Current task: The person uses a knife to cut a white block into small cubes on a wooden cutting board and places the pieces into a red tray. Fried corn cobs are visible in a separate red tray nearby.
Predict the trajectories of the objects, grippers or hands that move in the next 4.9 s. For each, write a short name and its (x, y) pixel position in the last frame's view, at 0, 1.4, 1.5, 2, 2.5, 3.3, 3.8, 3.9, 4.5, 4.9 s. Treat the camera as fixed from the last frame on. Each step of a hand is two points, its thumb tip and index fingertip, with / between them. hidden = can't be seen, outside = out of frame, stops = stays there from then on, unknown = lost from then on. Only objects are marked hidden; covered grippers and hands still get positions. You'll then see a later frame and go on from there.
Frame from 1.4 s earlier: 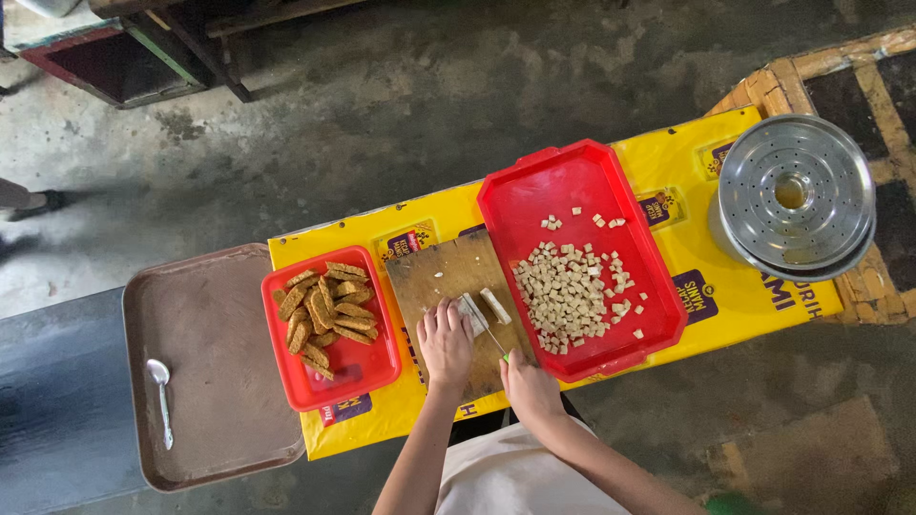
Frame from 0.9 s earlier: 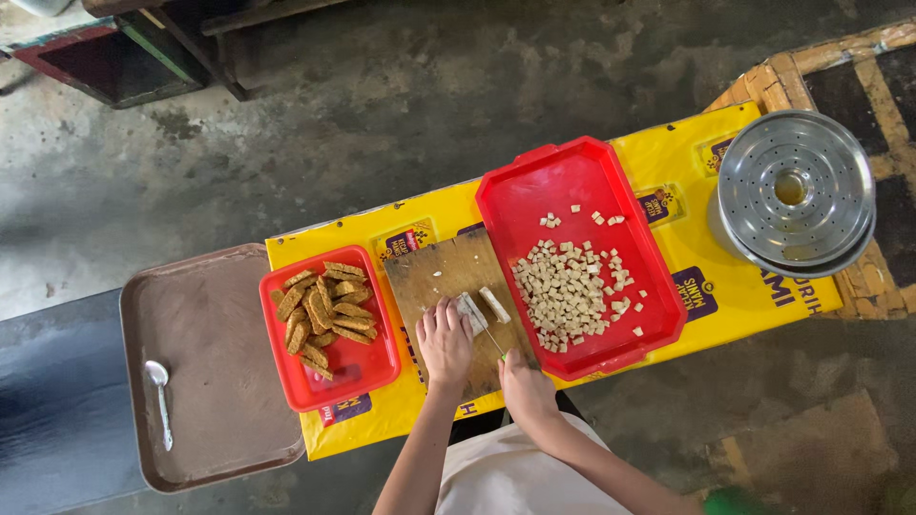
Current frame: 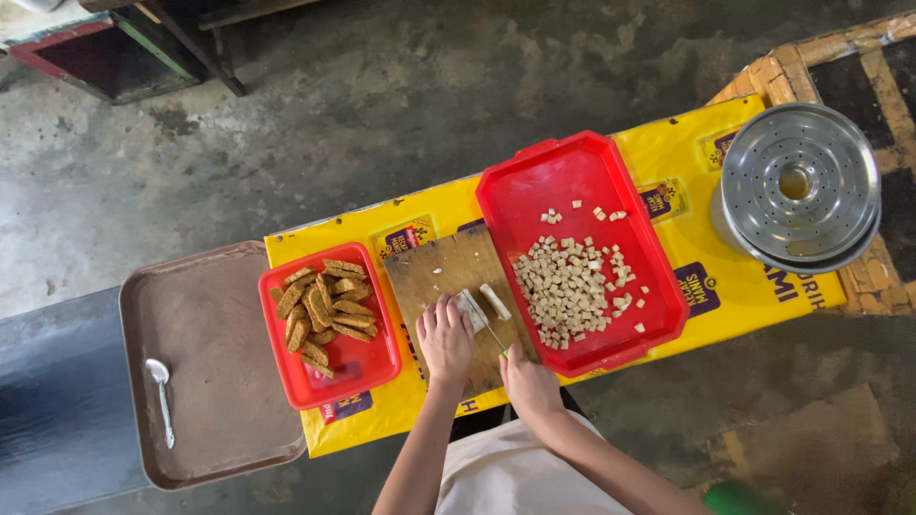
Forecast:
green-handled knife: (490, 329) (488, 327) (490, 335) (489, 334) (538, 365) (516, 280) (514, 295) (502, 304) (504, 315) (503, 313)
white block of tempeh: (455, 319) (453, 316) (454, 318) (454, 318) (452, 321) (438, 331) stops
left hand: (464, 312)/(453, 299) (464, 313)/(452, 298) (463, 313)/(453, 298) (460, 312)/(450, 297) (465, 314)/(448, 292) (511, 322)/(496, 278) (492, 325)/(474, 278) (493, 326)/(468, 271) (490, 322)/(468, 281) (490, 320)/(476, 288)
right hand: (501, 358)/(515, 355) (499, 358)/(512, 357) (499, 357)/(512, 356) (499, 360)/(511, 362) (543, 383)/(558, 384) (519, 313)/(522, 315) (524, 326)/(531, 328) (517, 336)/(526, 338) stops

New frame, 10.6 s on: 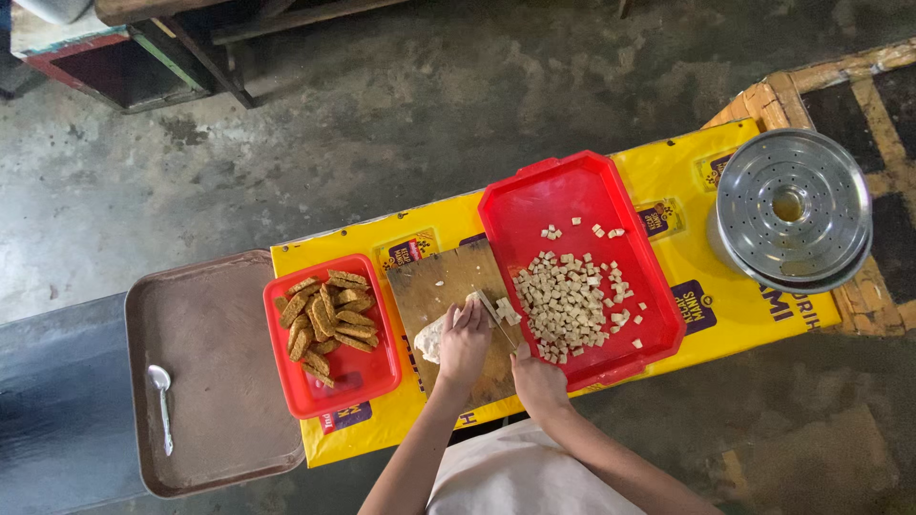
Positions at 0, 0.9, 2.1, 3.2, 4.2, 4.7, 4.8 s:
green-handled knife: (501, 326) (508, 336) (498, 332) (497, 333) (570, 409) (561, 398) (570, 392)
left hand: (481, 328)/(478, 309) (482, 328)/(480, 307) (484, 330)/(479, 318) (493, 336)/(474, 306) (515, 330)/(495, 292) (540, 283)/(526, 266) (533, 294)/(512, 260)
right hand: (511, 359)/(526, 361) (517, 371)/(532, 372) (510, 365)/(528, 366) (510, 365)/(525, 364) (574, 424)/(587, 423) (563, 417)/(577, 416) (570, 410)/(585, 412)

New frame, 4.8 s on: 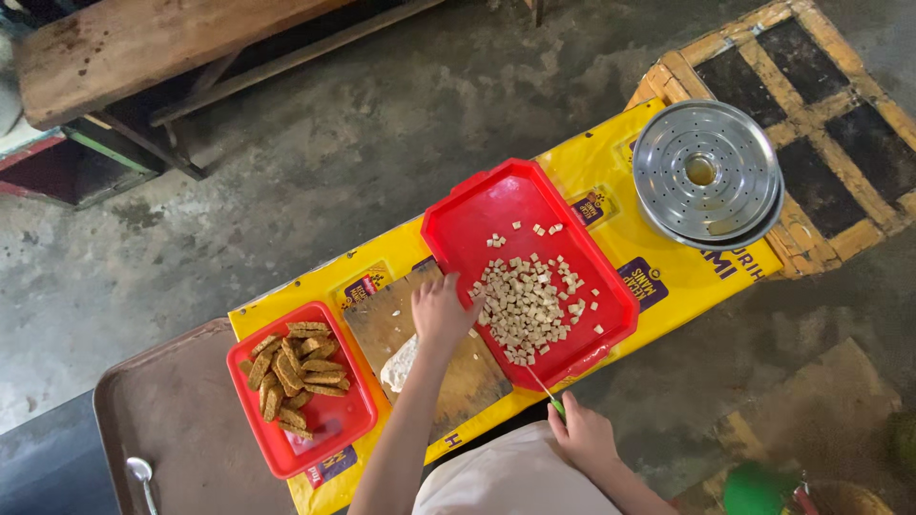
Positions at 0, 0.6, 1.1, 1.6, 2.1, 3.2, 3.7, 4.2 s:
green-handled knife: (545, 391) (468, 316) (487, 300) (481, 284) (479, 306) (516, 387) (509, 397) (505, 392)
tempeh slices: (454, 329) (451, 330) (448, 334) hidden hidden (436, 340) stops
small bunch of tempeh strips: (465, 328) (464, 329) (462, 331) (453, 331) (455, 334) (471, 379) (480, 389) (477, 381)
left hand: (484, 305)/(458, 277) (464, 345)/(447, 315) (463, 340)/(439, 317) (455, 330)/(448, 336) (464, 347)/(442, 333) (473, 397)/(463, 379) (485, 396)/(476, 380) (480, 388)/(472, 375)
right hand: (549, 408)/(563, 406) (468, 341)/(483, 335) (481, 333)/(490, 335) (471, 314)/(479, 313) (472, 332)/(472, 340) (535, 410)/(543, 400) (533, 426)/(540, 418) (525, 416)/(532, 406)

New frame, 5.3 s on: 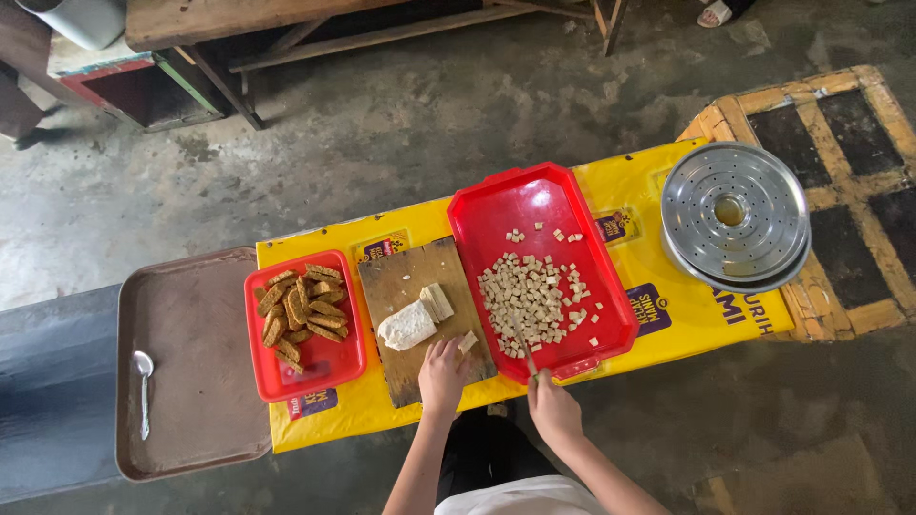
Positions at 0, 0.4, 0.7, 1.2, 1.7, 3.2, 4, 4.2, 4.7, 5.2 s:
green-handled knife: (524, 348) (488, 366) (485, 365) (487, 363) (485, 361) (480, 369) (481, 362) (512, 355) (558, 331) (607, 365)
small bunch of tempeh strips: (467, 343) (462, 341) (460, 342) (462, 340) (462, 340) (459, 339) (457, 331) (482, 317) hidden hidden
left hand: (468, 356)/(459, 336) (459, 352)/(455, 336) (458, 351)/(453, 336) (458, 351)/(453, 336) (459, 350)/(454, 336) (456, 350)/(449, 339) (454, 346)/(446, 328) (479, 328)/(476, 313) (558, 354)/(556, 316) (523, 324)/(510, 282)
right hand: (532, 382)/(542, 382) (501, 393)/(512, 390) (498, 394)/(509, 391) (500, 394)/(511, 391) (497, 392)/(507, 390) (492, 394)/(503, 381) (492, 386)/(503, 378) (513, 370)/(525, 375) (564, 361)/(580, 364) (610, 391)/(620, 398)

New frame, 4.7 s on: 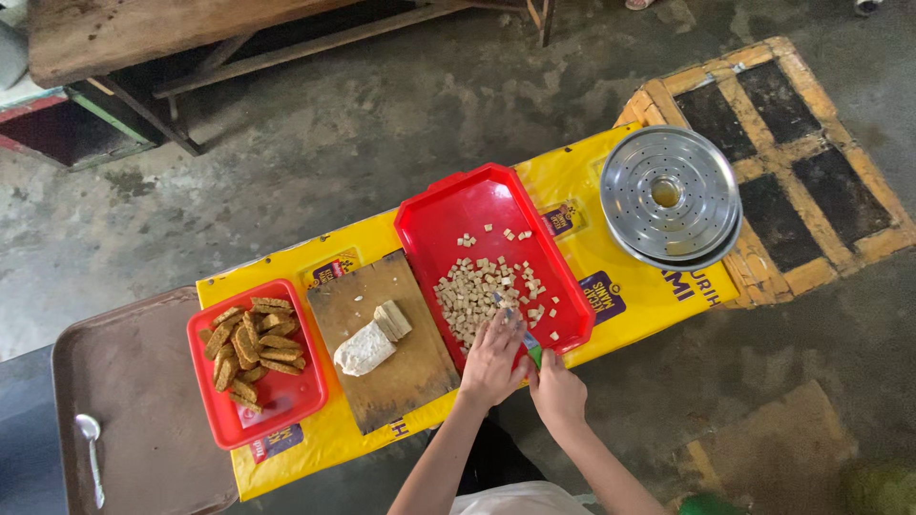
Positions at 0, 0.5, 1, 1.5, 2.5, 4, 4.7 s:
green-handled knife: (522, 332) (573, 360) (519, 359) (520, 361) (448, 343) (428, 339) (443, 350)
white block of tempeh: (364, 349) (364, 349) (368, 347) (335, 290) stops
tempeh slices: (392, 320) (392, 320) (392, 320) (392, 320) (399, 320) (401, 316) (411, 324)
left hand: (523, 357)/(517, 319) (486, 330)/(469, 289) (384, 369)/(358, 327) (349, 310)/(321, 268) (406, 338)/(382, 307) (403, 338)/(396, 309) (413, 338)/(402, 315)
right hand: (530, 362)/(547, 363) (577, 387)/(588, 391) (524, 377)/(531, 377) (524, 378)/(532, 375) (461, 368)/(470, 361) (439, 363)/(452, 365) (454, 375)/(468, 379)

